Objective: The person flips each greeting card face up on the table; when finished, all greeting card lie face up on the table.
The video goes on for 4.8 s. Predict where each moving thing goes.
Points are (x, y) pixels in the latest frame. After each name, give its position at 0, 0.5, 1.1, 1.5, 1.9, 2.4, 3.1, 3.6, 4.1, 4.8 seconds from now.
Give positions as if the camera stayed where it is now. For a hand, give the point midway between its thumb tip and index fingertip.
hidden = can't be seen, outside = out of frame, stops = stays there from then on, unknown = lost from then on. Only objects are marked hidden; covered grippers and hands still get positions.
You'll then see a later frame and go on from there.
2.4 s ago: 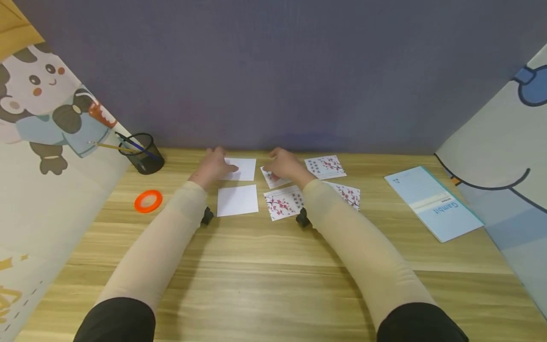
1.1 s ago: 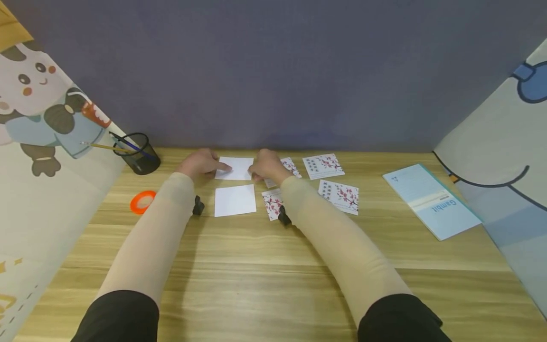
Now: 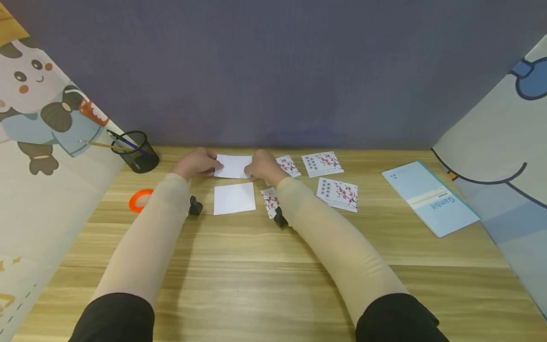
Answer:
white greeting card with red blossoms: (233, 166) (233, 166) (234, 163) (238, 160) (242, 158) (247, 156) (250, 148) stops
left hand: (220, 165) (218, 162) (219, 158) (221, 156) (225, 154) (232, 151) (234, 145) (235, 149) stops
right hand: (252, 172) (253, 172) (253, 170) (256, 159) (260, 156) (268, 146) (272, 143) (271, 142) (271, 144) (270, 149)

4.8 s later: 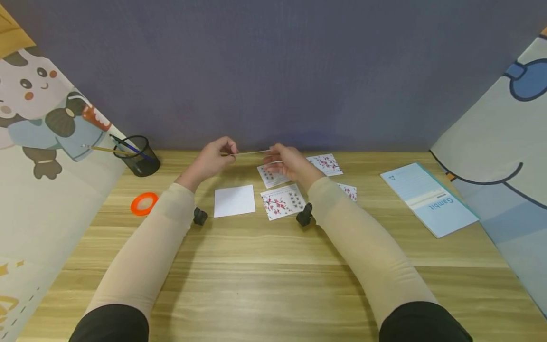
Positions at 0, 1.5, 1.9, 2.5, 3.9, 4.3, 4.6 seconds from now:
white greeting card with red blossoms: (253, 152) (250, 156) (246, 157) (243, 164) (230, 168) stops
left hand: (235, 155) (229, 145) (227, 143) (230, 158) (218, 169) stops
right hand: (270, 151) (267, 156) (266, 153) (261, 153) (247, 161) stops

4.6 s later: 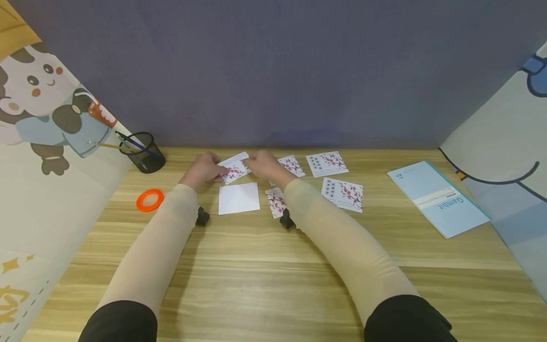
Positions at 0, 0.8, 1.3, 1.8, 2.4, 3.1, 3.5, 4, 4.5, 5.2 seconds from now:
left hand: (224, 166) (228, 178) (230, 194) (230, 197) (229, 199) (227, 197) (223, 194) (222, 191) (220, 190) (221, 183)
right hand: (247, 158) (252, 164) (252, 181) (251, 191) (251, 193) (251, 195) (250, 189) (249, 186) (251, 186) (253, 176)

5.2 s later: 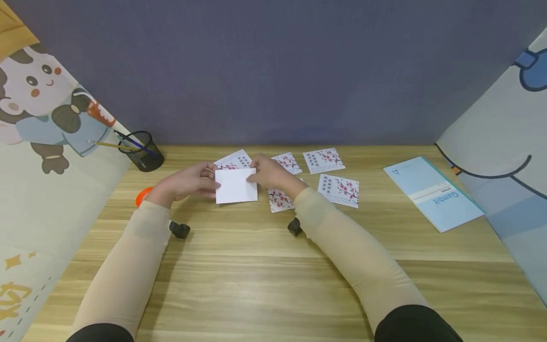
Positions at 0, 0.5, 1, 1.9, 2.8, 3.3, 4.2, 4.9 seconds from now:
white greeting card with red blossoms: (236, 185) (236, 181) (232, 171) (231, 163) (236, 169) (237, 170) (237, 173) (235, 182)
left hand: (219, 180) (219, 176) (216, 170) (216, 167) (219, 175) (219, 178) (224, 167) (221, 177)
right hand: (251, 174) (252, 169) (249, 158) (252, 155) (253, 158) (253, 164) (256, 167) (252, 172)

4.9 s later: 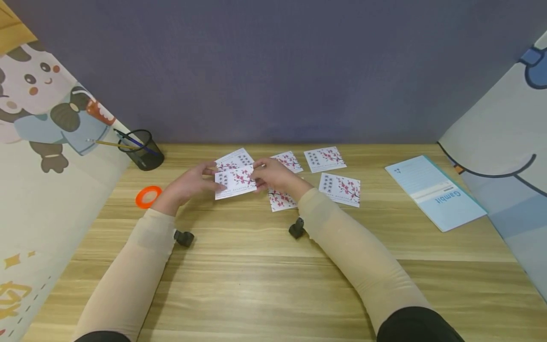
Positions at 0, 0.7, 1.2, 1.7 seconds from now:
white greeting card with red blossoms: (235, 181) (234, 194) stops
left hand: (221, 176) (225, 193) stops
right hand: (252, 171) (250, 182) (251, 187) (251, 188)

